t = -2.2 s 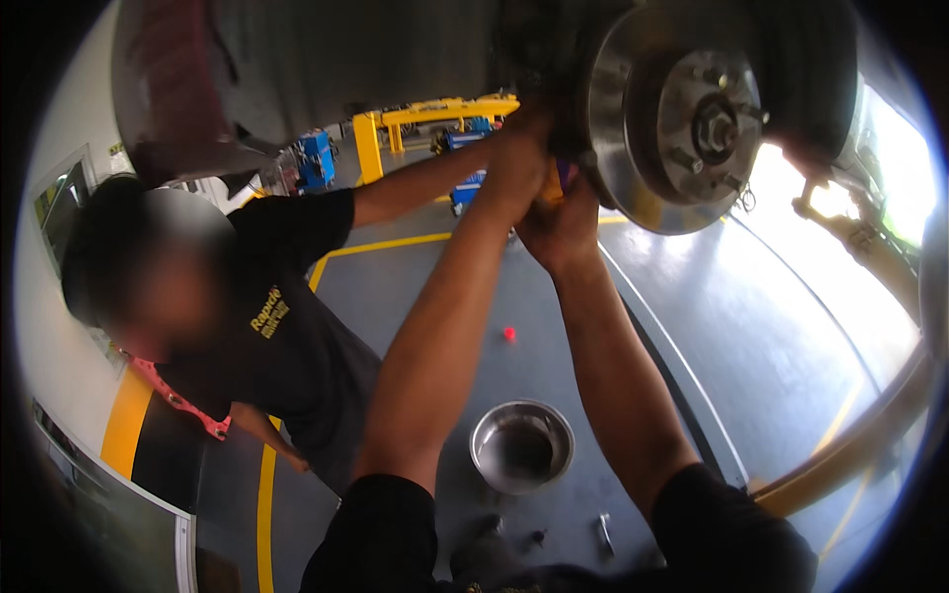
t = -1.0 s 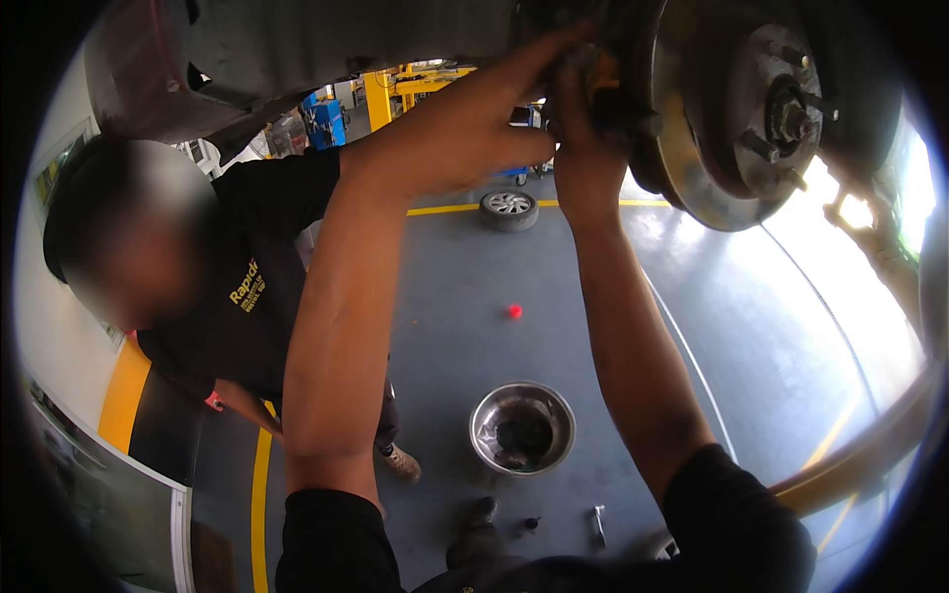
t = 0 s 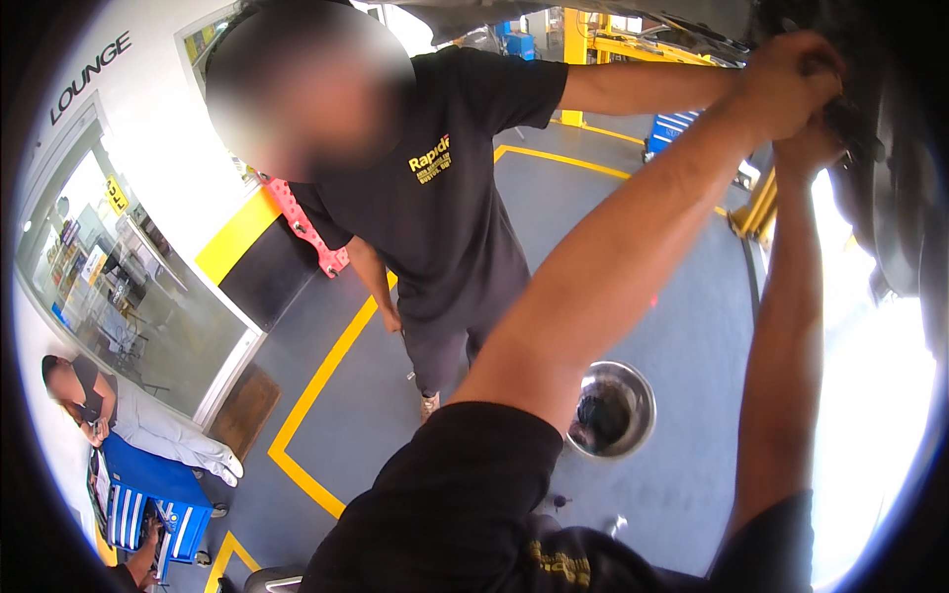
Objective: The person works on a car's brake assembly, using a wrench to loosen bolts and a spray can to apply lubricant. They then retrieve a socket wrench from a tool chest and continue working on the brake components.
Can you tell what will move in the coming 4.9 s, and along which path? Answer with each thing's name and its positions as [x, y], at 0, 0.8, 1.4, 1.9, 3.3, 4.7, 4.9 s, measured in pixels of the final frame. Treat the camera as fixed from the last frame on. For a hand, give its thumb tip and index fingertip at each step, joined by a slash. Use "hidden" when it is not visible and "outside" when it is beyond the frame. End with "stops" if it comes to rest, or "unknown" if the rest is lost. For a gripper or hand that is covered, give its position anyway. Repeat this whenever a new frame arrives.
metal caliper slide pin: hidden hidden hidden hidden [706, 331] [574, 531] [520, 536]
orange and pink rag: hidden hidden hidden hidden hidden [636, 587] outside
left hand: [825, 62]/[830, 62] [818, 72]/[825, 66] [813, 87]/[818, 76] [858, 127]/[866, 124] [677, 354]/[691, 331] [559, 534]/[559, 527] [519, 524]/[511, 522]
right hand: [776, 85]/[801, 71] [762, 71]/[790, 57] [760, 99]/[781, 84] [803, 126]/[831, 118] [651, 353]/[656, 334] outside/[634, 582] outside

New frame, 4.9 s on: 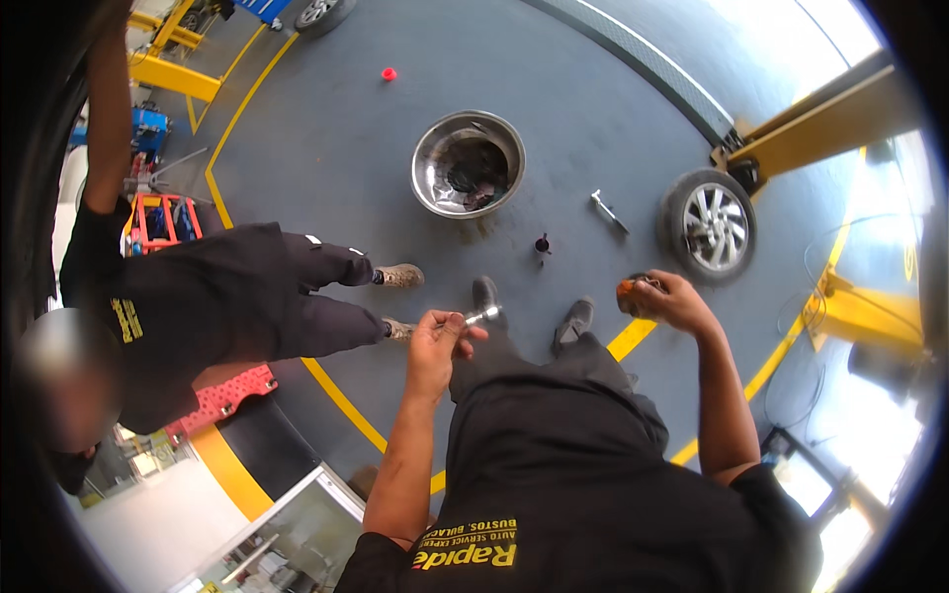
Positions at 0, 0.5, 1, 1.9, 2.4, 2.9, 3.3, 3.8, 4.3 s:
metal caliper slide pin: [479, 316] [446, 284] [502, 324] [516, 321] [507, 319] [493, 260] [457, 274] [407, 353] [371, 369]
orange and pink rag: [635, 295] [567, 312] [550, 286] [537, 270] [554, 274] [549, 268] [536, 297] [468, 395] [442, 426]
thin metal grease applicator: hidden [539, 252] [539, 252] [540, 252] [540, 265] [527, 253] [504, 270] [450, 361] [428, 378]
left hand: [458, 310]/[459, 317] [439, 295]/[434, 291] [498, 329]/[496, 327] [513, 326]/[513, 326] [503, 324]/[501, 323] [475, 262]/[480, 260] [422, 268]/[435, 267] [378, 344]/[393, 338] [339, 362]/[350, 348]
right hand: [636, 282]/[635, 286] [574, 308]/[574, 301] [554, 278]/[556, 266] [537, 266]/[541, 261] [553, 261]/[553, 265] [554, 257]/[555, 249] [545, 286]/[544, 276] [479, 379]/[478, 373] [449, 409]/[451, 402]

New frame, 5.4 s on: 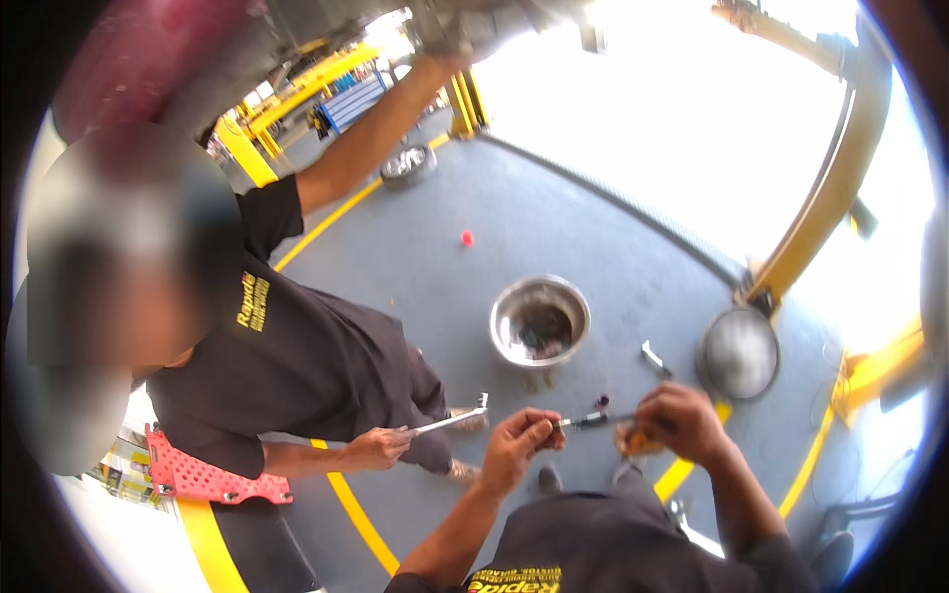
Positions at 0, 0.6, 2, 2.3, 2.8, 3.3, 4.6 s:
metal caliper slide pin: [571, 423] [580, 429] [579, 420] [582, 418] [577, 421] [580, 423] [592, 412]
orange and pink rag: [638, 439] [647, 443] [659, 425] [652, 427] [652, 423] [656, 424] [668, 428]
thin metal grease applicator: [612, 417] [620, 422] [625, 408] [618, 411] [620, 406] [621, 408] [644, 405]
right hand: [645, 422]/[642, 415] [652, 426]/[654, 418] [657, 410]/[653, 403] [650, 411]/[647, 405] [650, 407]/[647, 401] [651, 408]/[649, 404] [671, 404]/[668, 398]

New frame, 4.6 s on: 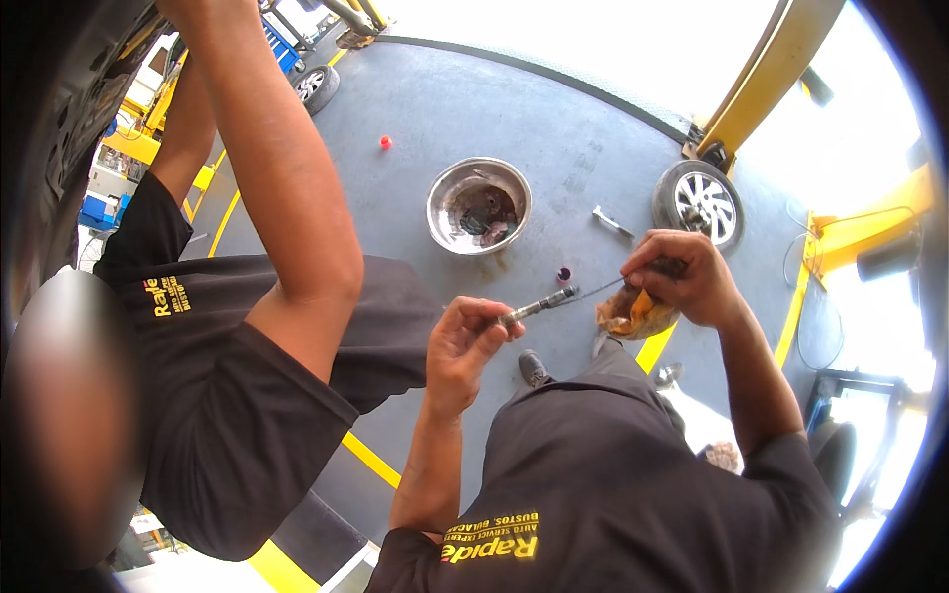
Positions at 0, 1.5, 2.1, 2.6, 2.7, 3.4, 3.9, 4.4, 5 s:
metal caliper slide pin: [540, 305] [504, 281] [504, 327] [505, 325] [500, 328] [494, 327] [482, 304] [506, 343] [500, 353]
orange and pink rag: [635, 311] [609, 290] [581, 252] [522, 238] [520, 238] [523, 242] [601, 298] [577, 320] [554, 287]
thin metal grease applicator: [601, 288] [571, 271] [563, 233] hidden hidden hidden hidden hidden hidden
left hand: [502, 329]/[501, 312] [479, 303]/[481, 301] [488, 341]/[487, 341] [493, 332]/[492, 331] [490, 334]/[488, 334] [487, 333]/[484, 333] [479, 316]/[475, 317] [500, 351]/[497, 350] [494, 363]/[494, 364]
right hand: [633, 282]/[628, 275] [609, 262]/[607, 258] [581, 234]/[580, 238] [524, 227]/[526, 226] [523, 227]/[525, 226] [519, 230]/[523, 230] [592, 281]/[592, 292] [572, 304]/[574, 303] [549, 279]/[562, 267]

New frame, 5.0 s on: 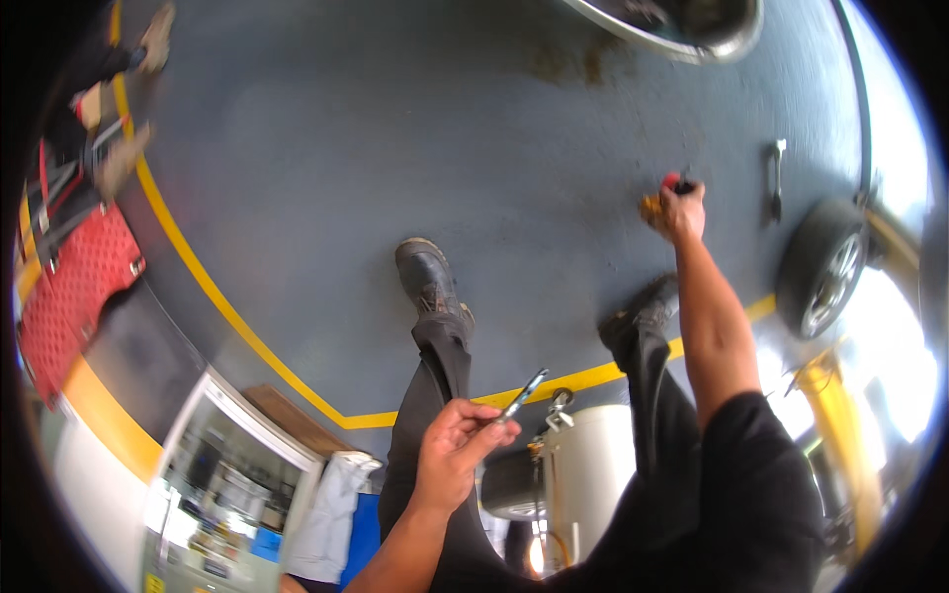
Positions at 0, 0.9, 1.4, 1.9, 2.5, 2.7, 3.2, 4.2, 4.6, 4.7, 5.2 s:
metal caliper slide pin: [522, 396] [71, 329] hidden hidden hidden hidden hidden hidden hidden hidden hidden
left hand: [498, 426]/[494, 416] [76, 354]/[79, 343] unknown

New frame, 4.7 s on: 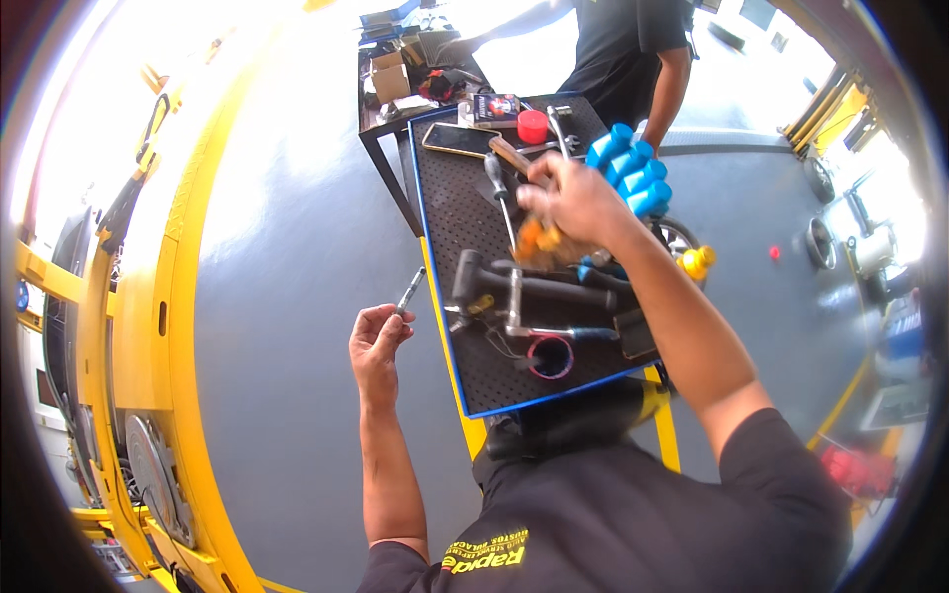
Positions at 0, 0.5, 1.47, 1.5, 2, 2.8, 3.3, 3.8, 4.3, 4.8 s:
metal caliper slide pin: [411, 291] [414, 312] [411, 121] [411, 116] [414, 65] [458, 55] [467, 70] [460, 89] [486, 84] hidden
orange and pink rag: [544, 242] [474, 209] [474, 122] [474, 119] [475, 82] [486, 99] stops
left hand: [415, 324]/[413, 317] [401, 334]/[398, 329] [472, 72]/[474, 63] [467, 70]/[471, 61] [400, 72]/[405, 72] [449, 57]/[453, 59] [460, 72]/[463, 73] [449, 93]/[452, 95] [483, 92]/[480, 89] [489, 109]/[492, 104]
right hand: [540, 202]/[553, 181] [495, 225]/[487, 197] [605, 142]/[600, 138] [606, 135]/[601, 131] [487, 67]/[491, 68] [500, 99]/[516, 99] [435, 97]/[448, 93] [404, 109]/[416, 105] [405, 130]/[418, 128] [403, 153]/[418, 154]

